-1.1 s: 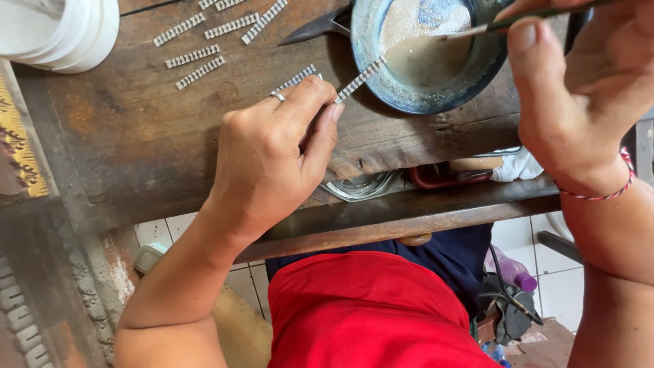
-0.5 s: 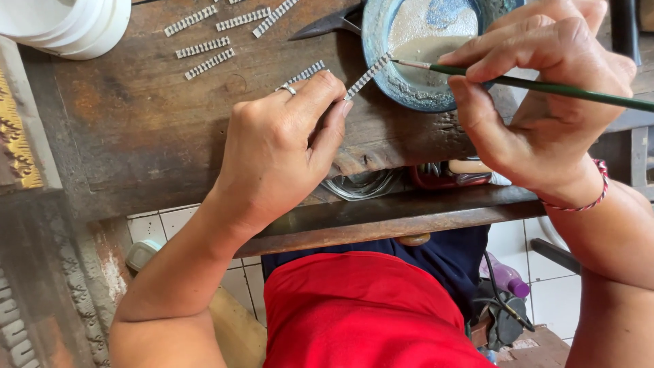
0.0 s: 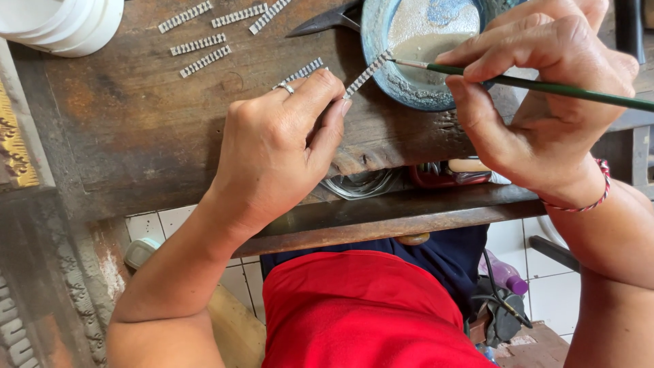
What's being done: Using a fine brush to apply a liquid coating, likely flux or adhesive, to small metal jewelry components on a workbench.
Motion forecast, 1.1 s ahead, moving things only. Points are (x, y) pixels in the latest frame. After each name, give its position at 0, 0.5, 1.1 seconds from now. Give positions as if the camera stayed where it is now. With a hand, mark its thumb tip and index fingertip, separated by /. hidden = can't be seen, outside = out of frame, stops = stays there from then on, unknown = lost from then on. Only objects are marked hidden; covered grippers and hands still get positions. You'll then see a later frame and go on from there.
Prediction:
green-handled fine paintbrush: (531, 85) (529, 82) (530, 66)
right hand: (457, 63)/(478, 77) (457, 62)/(480, 73) (471, 57)/(540, 35)

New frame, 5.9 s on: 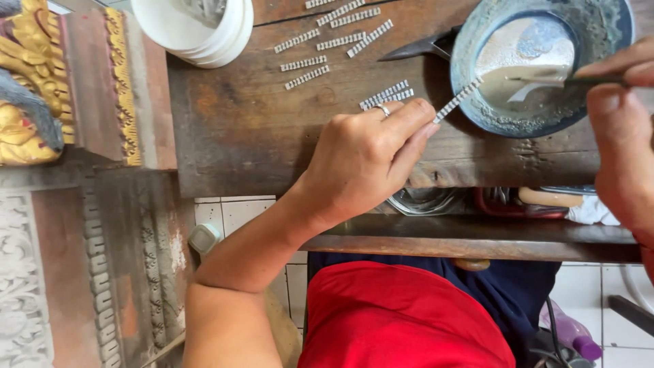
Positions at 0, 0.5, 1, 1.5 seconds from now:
green-handled fine paintbrush: (603, 81) (628, 112) (609, 127) (606, 134)
right hand: (601, 88)/(607, 89) (565, 98)/(592, 99) (545, 106)/(565, 114) (531, 104)/(547, 118)

